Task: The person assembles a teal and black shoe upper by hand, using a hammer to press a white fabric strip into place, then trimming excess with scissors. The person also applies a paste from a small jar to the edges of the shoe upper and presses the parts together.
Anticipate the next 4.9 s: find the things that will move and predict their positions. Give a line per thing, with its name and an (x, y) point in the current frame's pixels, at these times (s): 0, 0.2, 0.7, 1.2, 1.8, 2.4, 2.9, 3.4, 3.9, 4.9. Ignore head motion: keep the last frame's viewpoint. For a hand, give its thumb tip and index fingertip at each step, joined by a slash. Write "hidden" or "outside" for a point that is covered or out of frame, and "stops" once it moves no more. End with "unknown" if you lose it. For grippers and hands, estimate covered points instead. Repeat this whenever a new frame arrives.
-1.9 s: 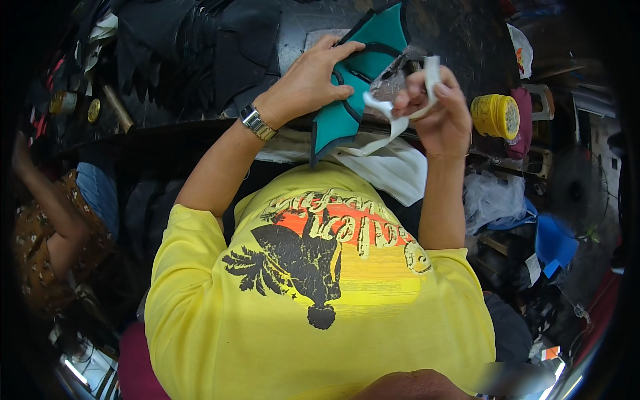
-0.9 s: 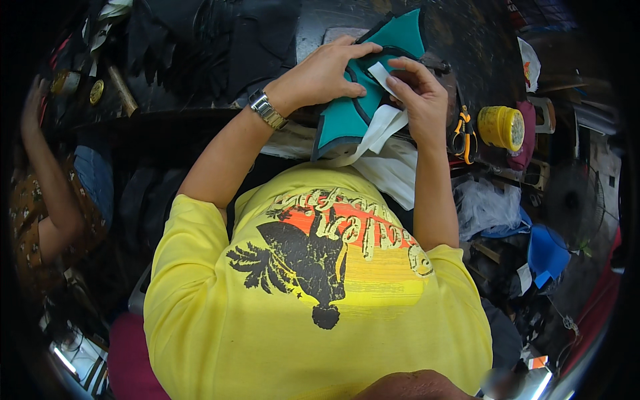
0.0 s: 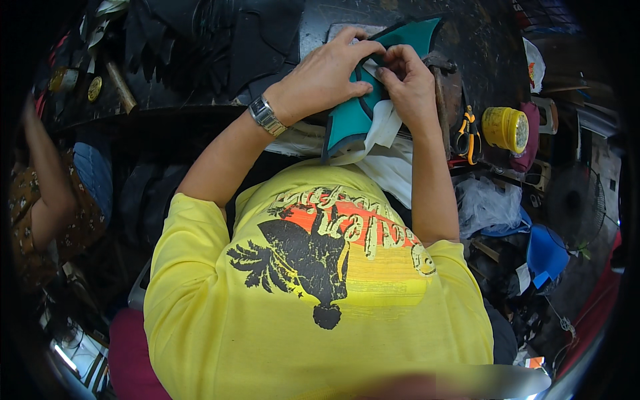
teal and black shoe upper: (372, 82) (369, 82) (370, 85) (371, 82) (370, 81) (359, 82) (364, 89) (367, 89) (374, 92) (371, 83)
white fabric strip: (385, 118) (384, 118) (381, 118) (405, 110) (404, 111) (392, 131) stops
wooden-handled hammer: (440, 90) (440, 90) (440, 90) (440, 90) (440, 90) (488, 93) (407, 113) (405, 98) (403, 92) (406, 89)
left hand: (368, 84)/(381, 47) (361, 77)/(370, 49) (354, 81)/(369, 65) (360, 79)/(371, 65) (359, 83)/(379, 57) (354, 89)/(371, 38) (358, 95)/(379, 45) (357, 70)/(368, 48) (376, 71)/(363, 70) (327, 26)/(318, 43)
right hand: (380, 70)/(386, 59) (379, 69)/(386, 59) (377, 69)/(387, 62) (396, 85)/(395, 79) (405, 102)/(405, 90) (463, 122)/(491, 95) (404, 129)/(409, 107) (405, 119)/(408, 97) (404, 113)/(406, 91) (405, 111)/(410, 88)

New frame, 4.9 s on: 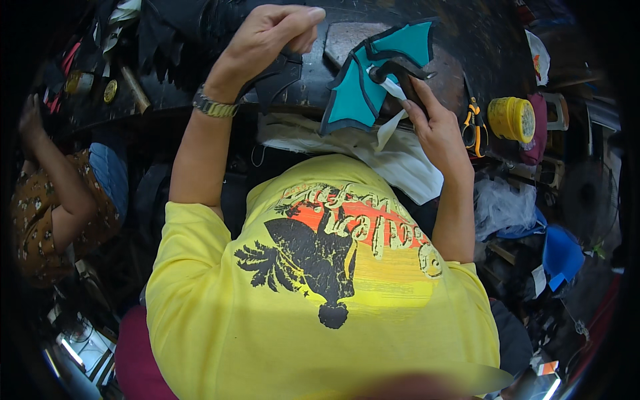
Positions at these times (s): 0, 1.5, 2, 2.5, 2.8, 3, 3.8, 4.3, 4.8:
wooden-handled hammer: (406, 82) (403, 89) (401, 89) (484, 70) (403, 92) (405, 91) (406, 93) (404, 92) (402, 83)
left hand: (318, 23)/(313, 40) (345, 39)/(348, 31) (359, 69)/(380, 46) (359, 73)/(377, 44) (362, 67)/(372, 55) (366, 62)/(367, 60) (372, 64)/(370, 57) (360, 70)/(365, 25) (361, 76)/(376, 44)
right hand: (406, 103)/(410, 81) (405, 110)/(408, 90) (401, 108)/(405, 87) (466, 100)/(485, 69) (406, 113)/(407, 81) (409, 112)/(410, 86) (406, 110)/(410, 90) (406, 110)/(410, 93) (402, 102)/(408, 79)

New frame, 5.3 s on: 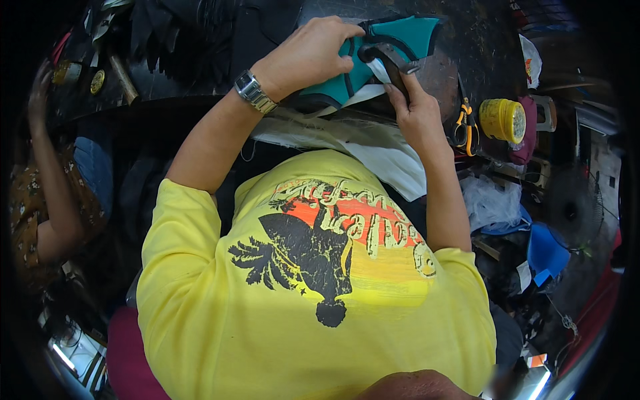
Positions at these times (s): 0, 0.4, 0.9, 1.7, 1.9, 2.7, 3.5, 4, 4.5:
teal and black shoe upper: (360, 60) (364, 61) (379, 62) (412, 69) (411, 42) (393, 52) (388, 53) outside (272, 22)
white fabric strip: (378, 80) (378, 80) (378, 80) (408, 112) (431, 77) (444, 82) (436, 75) (400, 54) (400, 54)
wooden-handled hammer: (393, 72) (404, 85) (468, 63) (463, 68) stops
orange and black scissors: (465, 116) (465, 116) (465, 116) (468, 116) (468, 120) (429, 134) (414, 127) (446, 111) (476, 105)
left hand: (349, 58)/(364, 32) (345, 49)/(356, 36) (338, 62)/(367, 53) (388, 84)/(406, 61) (425, 58)/(421, 30) (398, 63)/(396, 44) (393, 65)/(393, 47) (335, 30)/outside (263, 17)/outside
right hand: (388, 83)/(392, 59) (398, 98)/(405, 77) (463, 68)/(471, 50) (459, 134)/(470, 115) (460, 141)/(470, 116) (427, 165)/(407, 125) (403, 147)/(401, 120) (436, 143)/(452, 114) (475, 122)/(480, 116)

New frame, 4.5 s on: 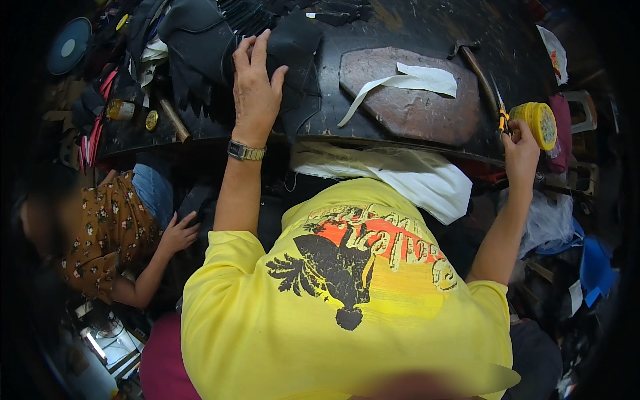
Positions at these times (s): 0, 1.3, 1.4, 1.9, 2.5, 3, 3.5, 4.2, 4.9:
white fabric strip: (408, 80) (386, 110) (385, 121) (386, 179) hidden hidden hidden hidden hidden
orange and black scissors: (502, 116) (495, 132) stops
large frayed white cloth: (395, 172) (395, 172) (395, 172) (390, 172) (395, 173) (412, 185) (381, 165) (343, 189) (512, 262)
left hand: (284, 64)/(268, 29) (348, 119)/(350, 109) (349, 125)/(352, 114) (341, 174)/(340, 170) (334, 176)/(344, 170) (379, 196)/(394, 168) (376, 192)/(378, 183) (331, 196)/(325, 173) (515, 238)/(540, 236)
right hand: (505, 135)/(510, 126) (421, 108)/(425, 100) (418, 124)/(422, 115) (421, 191)/(427, 179) (439, 206)/(430, 196) (434, 201)/(435, 175) (383, 212)/(396, 168) (335, 183)/(324, 180) (480, 236)/(465, 214)

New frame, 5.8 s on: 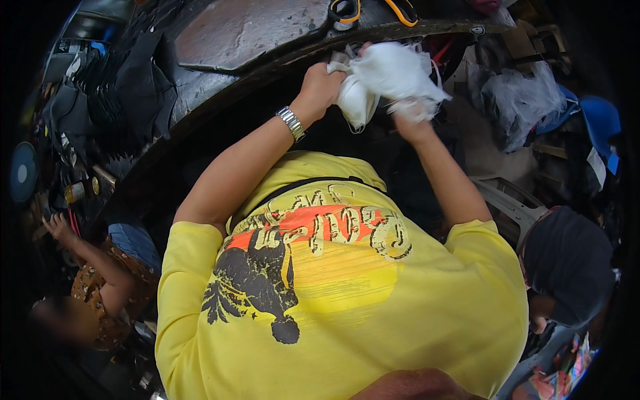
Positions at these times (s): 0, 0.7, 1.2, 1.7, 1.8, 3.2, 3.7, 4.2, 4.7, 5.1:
large frayed white cloth: (385, 80) (384, 123) (408, 81) (409, 72) (401, 77) (391, 96) (373, 109) (373, 88) (363, 82) (357, 73)
left hand: (344, 78)/(343, 72) (369, 98)/(365, 96) (391, 50)/(398, 49) (372, 45)/(383, 32) (371, 43)/(381, 31) (353, 94)/(350, 94) (350, 78)/(350, 78) (334, 59)/(341, 59) (321, 55)/(324, 56) (315, 52)/(312, 49)
right hand: (382, 90)/(370, 64) (366, 140)/(343, 119) (378, 128)/(371, 103) (377, 121)/(369, 107) (368, 132)/(357, 117) (391, 86)/(398, 79) (358, 113)/(341, 93) (379, 137)/(372, 120) (385, 161)/(384, 153) (400, 183)/(393, 169)

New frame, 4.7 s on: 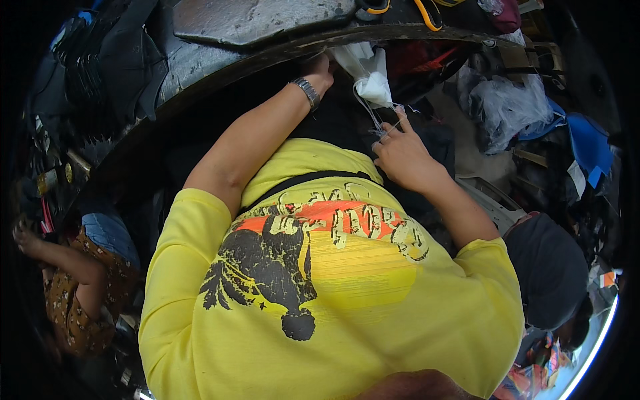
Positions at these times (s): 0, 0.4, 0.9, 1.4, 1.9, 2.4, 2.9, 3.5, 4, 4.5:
large frayed white cloth: (366, 74) (358, 64) (350, 52) (342, 55) (339, 55) (347, 57) (346, 56) (352, 53) stops
left hand: (323, 41)/(325, 42) (318, 37)/(314, 34) (309, 35)/(306, 31) (306, 36)/(308, 35) (306, 41)/(307, 40) (307, 39)/(311, 41) (304, 39)/(305, 36) (309, 36)/(310, 35) (306, 38)/(306, 37) (315, 39)/(317, 39)
right hand: (382, 157)/(380, 149) (395, 180)/(390, 166) (479, 152)/(480, 151) (455, 185)/(457, 175) (453, 173)/(458, 173) (463, 140)/(468, 132) (416, 97)/(414, 101) (452, 130)/(456, 121) (404, 91)/(399, 95) (460, 174)/(468, 165)

